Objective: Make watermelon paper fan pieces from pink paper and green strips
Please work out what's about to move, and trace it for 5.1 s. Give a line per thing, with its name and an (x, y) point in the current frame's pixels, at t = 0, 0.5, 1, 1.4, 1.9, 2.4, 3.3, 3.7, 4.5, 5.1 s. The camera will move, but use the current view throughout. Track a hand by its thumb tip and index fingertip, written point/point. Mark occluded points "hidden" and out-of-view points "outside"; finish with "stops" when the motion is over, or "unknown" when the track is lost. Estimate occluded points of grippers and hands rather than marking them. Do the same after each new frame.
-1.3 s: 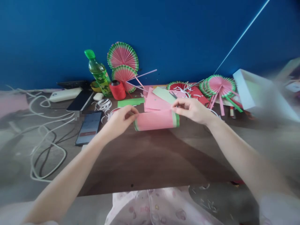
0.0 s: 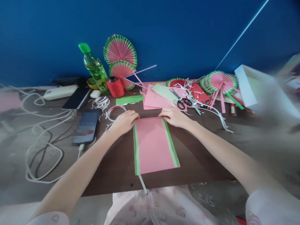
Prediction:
pink paper sheet with green edge strips: (154, 145) (154, 145) (155, 146) (155, 146) (155, 146) (154, 146) (154, 135) (150, 82) (149, 113) (147, 113)
left hand: (136, 119)/(138, 120) (136, 121)/(137, 123) (136, 124)/(136, 126) (139, 125)/(146, 121) (140, 127)/(145, 121) (144, 120)/(143, 122) (141, 110)/(142, 112) (136, 95)/(139, 93) (143, 126)/(142, 128) (140, 128)/(140, 127)
right hand: (162, 116)/(158, 118) (162, 118)/(160, 120) (164, 120)/(159, 120) (162, 124)/(152, 119) (163, 125)/(153, 121) (158, 121)/(158, 123) (160, 108)/(161, 109) (173, 90)/(166, 88) (162, 125)/(164, 124) (161, 124)/(163, 122)

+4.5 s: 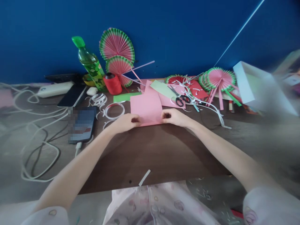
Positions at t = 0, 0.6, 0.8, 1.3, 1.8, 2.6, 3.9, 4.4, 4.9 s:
left hand: (141, 124)/(140, 126) (137, 125)/(138, 125) (137, 126)/(138, 126) (137, 127)/(138, 126) (137, 127)/(137, 127) (137, 127)/(137, 127) (136, 128)/(137, 129) (131, 127)/(147, 128) (130, 127)/(147, 129)
right hand: (160, 122)/(162, 121) (159, 122)/(161, 119) (160, 122)/(161, 119) (159, 124)/(162, 121) (159, 124)/(162, 121) (161, 123)/(161, 121) (161, 124)/(162, 123) (165, 123)/(151, 126) (167, 123)/(150, 128)

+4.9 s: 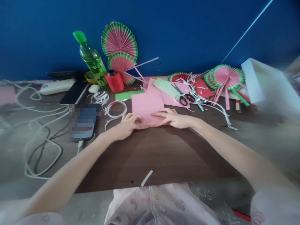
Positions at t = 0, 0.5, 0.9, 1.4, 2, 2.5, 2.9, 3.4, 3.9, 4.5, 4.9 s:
pink paper sheet with green edge strips: (148, 110) (148, 110) (148, 110) (147, 109) (147, 106) (154, 109) (154, 136) (156, 138) stops
left hand: (133, 126)/(150, 128) (133, 126)/(149, 129) (135, 126)/(142, 130) (141, 128)/(139, 127) (136, 122)/(137, 123) (132, 93)/(131, 95) (137, 113)/(138, 114) (137, 116)/(138, 117) (137, 116)/(142, 116) (139, 117)/(140, 119) (138, 119)/(141, 120)
right hand: (171, 123)/(153, 127) (171, 122)/(154, 128) (166, 122)/(158, 127) (163, 126)/(161, 125) (162, 120)/(158, 122) (172, 89)/(169, 91) (163, 110)/(161, 112) (166, 113)/(161, 116) (166, 114)/(161, 116) (164, 116)/(160, 116) (165, 117)/(159, 116)

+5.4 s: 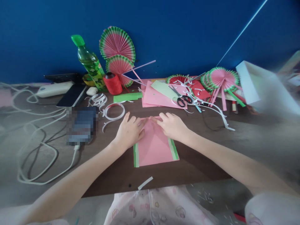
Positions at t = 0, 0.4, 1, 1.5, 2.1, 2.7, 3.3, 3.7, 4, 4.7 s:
pink paper sheet with green edge strips: (154, 140) (154, 141) (153, 145) (155, 139) (148, 96) (147, 112) stops
left hand: (143, 128)/(147, 119) (143, 128)/(146, 119) (139, 121)/(141, 119) (140, 118)/(142, 119) (138, 114)/(138, 114) (139, 126)/(138, 128) (137, 126)/(137, 127) stops
right hand: (163, 124)/(151, 117) (162, 124)/(154, 117) (157, 119)/(157, 119) (159, 115)/(157, 117) (168, 109)/(162, 109) (162, 124)/(164, 125) (160, 121)/(160, 121) (160, 123)/(161, 125) (160, 123)/(160, 124) (159, 123)/(159, 123)

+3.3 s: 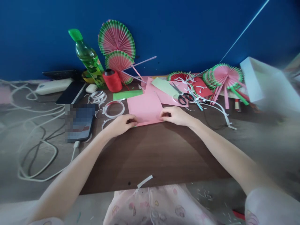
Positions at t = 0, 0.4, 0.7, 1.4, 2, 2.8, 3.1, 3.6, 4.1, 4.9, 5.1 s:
pink paper sheet with green edge strips: (146, 109) (146, 111) (146, 110) (147, 110) (147, 111) (146, 110) (147, 110) (147, 111) (146, 110) (147, 107) (152, 108)
left hand: (136, 124)/(137, 125) (136, 124)/(138, 124) (136, 124)/(138, 124) (137, 125)/(137, 126) (137, 125)/(138, 125) (131, 125)/(147, 124) (131, 125)/(147, 126) (130, 126)/(147, 127) (133, 125)/(143, 127) (139, 117)/(140, 118) (137, 100)/(139, 102)
right hand: (160, 119)/(160, 119) (160, 121)/(161, 123) (160, 121)/(160, 122) (159, 121)/(159, 121) (159, 122)/(159, 121) (159, 123)/(158, 121) (159, 123)/(153, 123) (165, 121)/(150, 126) (162, 122)/(157, 127) (163, 119)/(160, 121) (166, 101)/(165, 103)

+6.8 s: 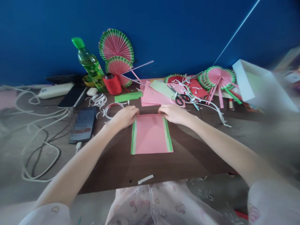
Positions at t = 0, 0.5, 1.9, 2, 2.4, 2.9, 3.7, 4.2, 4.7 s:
pink paper sheet with green edge strips: (151, 134) (152, 134) (152, 134) (152, 134) (151, 134) (151, 135) (153, 96) (146, 112) (146, 112)
left hand: (134, 116)/(137, 117) (135, 117)/(137, 117) (141, 120)/(146, 117) (142, 120)/(145, 117) (144, 116)/(146, 117) (142, 117)/(145, 115) (138, 103)/(142, 101) (143, 125)/(142, 126) (142, 124)/(144, 125)
right hand: (164, 113)/(159, 115) (163, 115)/(162, 117) (161, 121)/(153, 116) (160, 121)/(153, 116) (156, 117)/(153, 119) (156, 115)/(154, 115) (164, 98)/(163, 102) (157, 124)/(158, 124) (157, 122)/(158, 120)

